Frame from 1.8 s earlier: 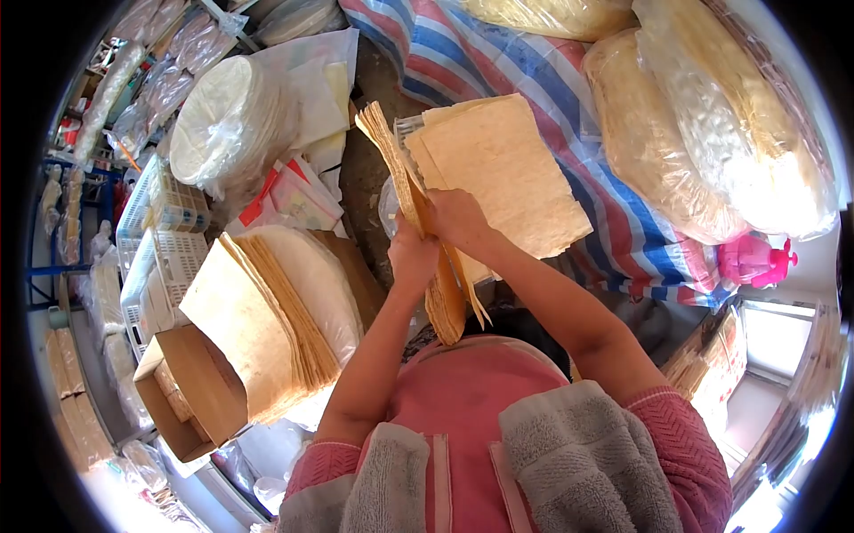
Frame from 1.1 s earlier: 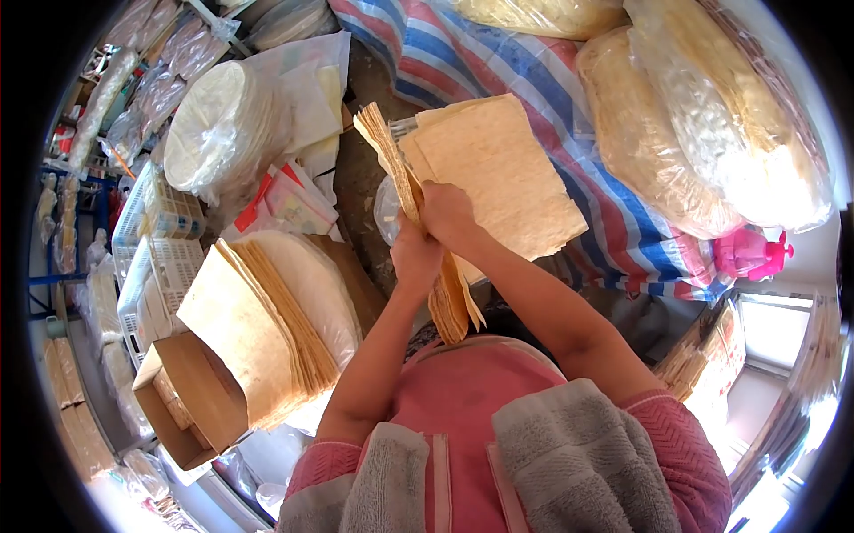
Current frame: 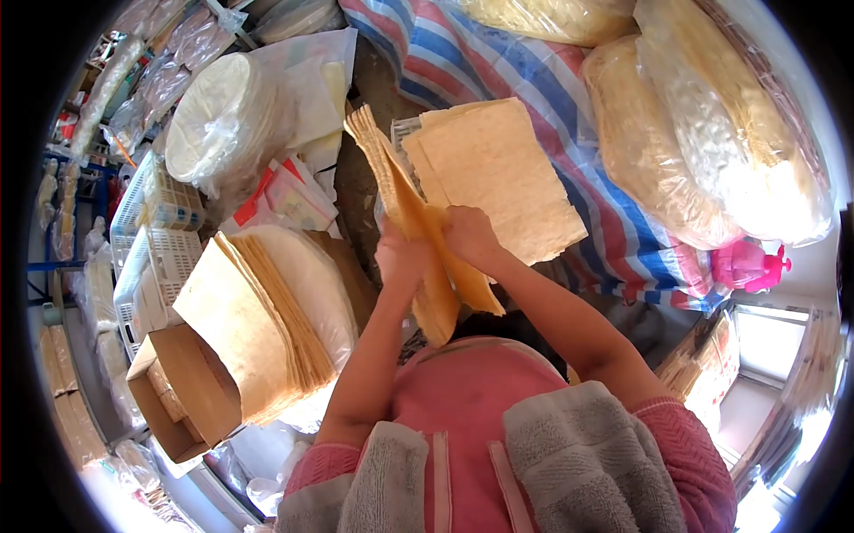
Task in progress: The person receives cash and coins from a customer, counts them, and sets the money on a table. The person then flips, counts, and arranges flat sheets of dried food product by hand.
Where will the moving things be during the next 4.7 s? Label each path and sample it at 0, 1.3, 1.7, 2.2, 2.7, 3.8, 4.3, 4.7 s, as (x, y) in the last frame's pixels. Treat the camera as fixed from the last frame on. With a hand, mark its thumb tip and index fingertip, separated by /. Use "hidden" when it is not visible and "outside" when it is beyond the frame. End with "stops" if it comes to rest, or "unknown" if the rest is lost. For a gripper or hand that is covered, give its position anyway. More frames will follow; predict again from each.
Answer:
bundle of dried tofu sheets: (408, 224) (382, 252) (376, 265) (378, 293) (417, 252) (438, 246) (418, 244) (397, 251)
dried tofu sheet: (451, 247) (416, 265) (412, 246) (456, 215) (505, 187) stops
dried tofu sheet: hidden hidden hidden hidden hidden hidden (451, 236) (469, 204)
left hand: (415, 237)/(389, 211) (395, 268)/(358, 245) (386, 282)/(348, 262) (379, 306)/(349, 293) (424, 267)/(390, 246) (457, 264)/(427, 226) (422, 248)/(400, 236) (388, 267)/(374, 258)
right hand: (445, 227)/(452, 226) (389, 237)/(392, 235) (405, 226)/(404, 225) (455, 178)/(455, 174) (532, 149)/(529, 132) (452, 247)/(436, 222) (437, 225)/(444, 224) (475, 185)/(473, 179)

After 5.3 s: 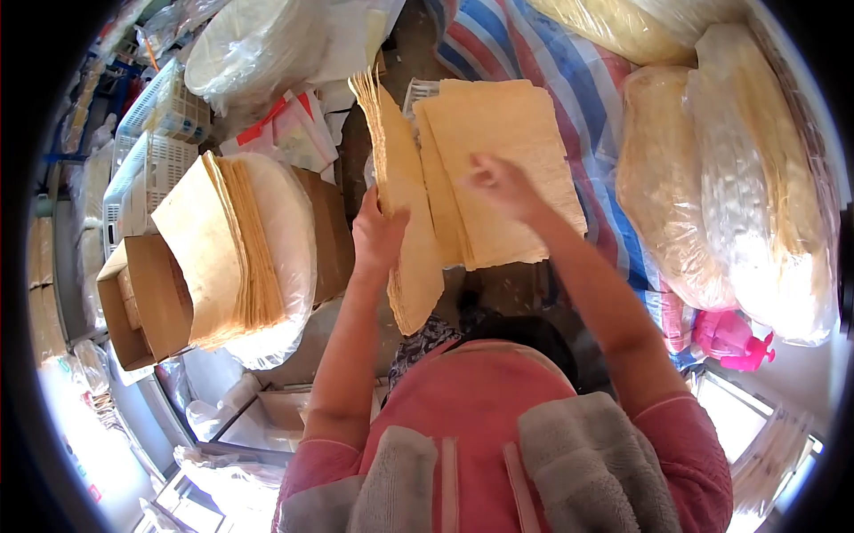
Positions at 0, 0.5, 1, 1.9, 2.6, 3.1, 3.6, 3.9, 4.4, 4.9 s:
bundle of dried tofu sheets: (402, 203) (415, 187) (409, 190) (407, 190) (404, 192) (404, 193) (387, 200) (391, 205) (407, 192) (408, 190)
dried tofu sheet: hidden hidden hidden hidden hidden hidden (451, 174) (493, 153) stops
left hand: (407, 210)/(392, 191) (431, 223)/(408, 182) (425, 217)/(404, 179) (433, 215)/(408, 175) (420, 212)/(405, 179) (425, 217)/(404, 175) (376, 223)/(375, 191) (388, 221)/(383, 188) (420, 229)/(404, 177) (417, 226)/(404, 175)
right hand: (462, 186)/(473, 160) (416, 201)/(414, 169) (423, 203)/(419, 175) (414, 188)/(416, 174) (424, 190)/(432, 172) (412, 194)/(422, 169) (471, 168)/(468, 141) (555, 148)/(563, 129) (403, 215)/(412, 178) (416, 211)/(422, 180)

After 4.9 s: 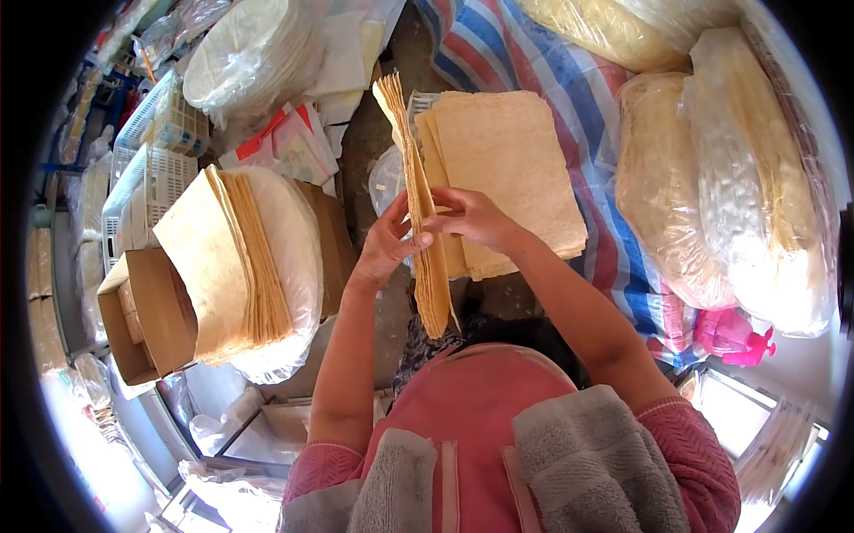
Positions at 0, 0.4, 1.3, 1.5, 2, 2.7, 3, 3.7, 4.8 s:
bundle of dried tofu sheets: (419, 204) (423, 204) (443, 196) (435, 197) (366, 218) (370, 251) (392, 247) (366, 230) (417, 216)
dried tofu sheet: hidden hidden hidden hidden hidden (335, 190) (390, 145) (503, 182) (512, 173)
left hand: (431, 240)/(414, 189) (439, 242)/(419, 189) (460, 246)/(435, 187) (449, 233)/(419, 182) (340, 219)/(339, 203) (310, 239)/(313, 212) (337, 253)/(336, 233) (340, 231)/(341, 208) (432, 238)/(429, 211)
right hand: (428, 224)/(431, 193) (433, 227)/(428, 191) (449, 229)/(456, 193) (447, 229)/(457, 193) (447, 300)/(441, 254) (469, 221)/(441, 210) (520, 124)/(489, 112) (561, 257)/(552, 228) (442, 262)/(437, 229)

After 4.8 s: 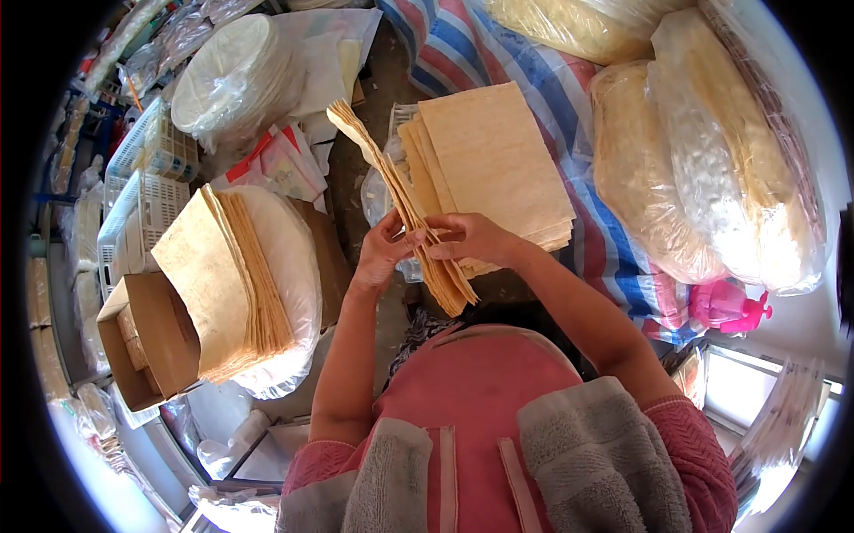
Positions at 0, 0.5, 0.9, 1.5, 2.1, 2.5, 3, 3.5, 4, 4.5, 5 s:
bundle of dried tofu sheets: (407, 213) (403, 215) (405, 215) (406, 212) (402, 210) (399, 214) (396, 220) (344, 243) (392, 215) (408, 207) (405, 209)
dried tofu sheet: hidden hidden hidden hidden hidden hidden hidden (428, 144) (505, 154) (507, 170) (507, 170)
left hand: (422, 230)/(417, 208) (420, 233)/(416, 209) (419, 234)/(416, 210) (426, 234)/(423, 211) (419, 231)/(418, 215) (418, 233)/(408, 206) (410, 232)/(390, 206) (337, 261)/(329, 235) (396, 235)/(388, 211) (420, 241)/(405, 201) (417, 242)/(398, 200)
right hand: (434, 252)/(426, 225) (434, 260)/(427, 225) (444, 253)/(431, 225) (429, 242)/(431, 223) (420, 236)/(430, 230) (422, 236)/(430, 232) (459, 274)/(460, 257) (494, 148)/(495, 144) (489, 237)/(488, 214) (419, 273)/(426, 222) (424, 273)/(422, 223)

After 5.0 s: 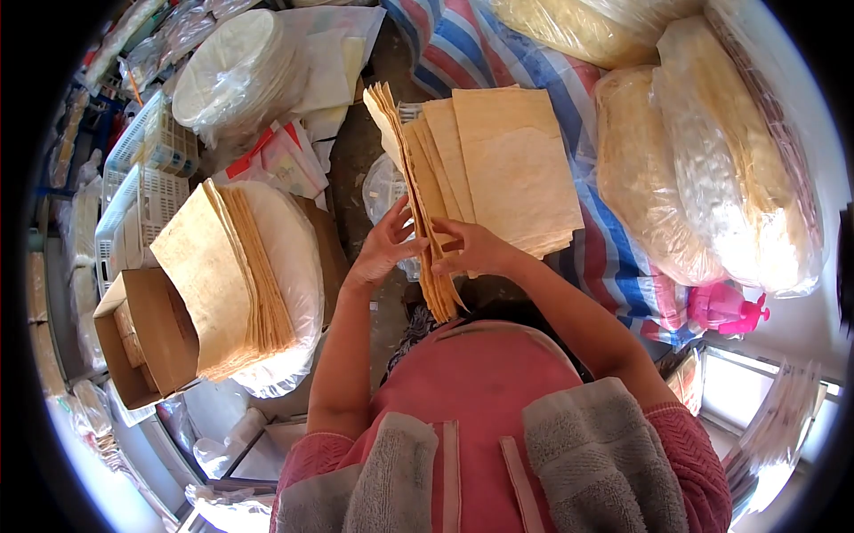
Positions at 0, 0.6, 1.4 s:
left hand: (427, 240)/(407, 198) (425, 244)/(406, 200) (424, 268)/(401, 201)

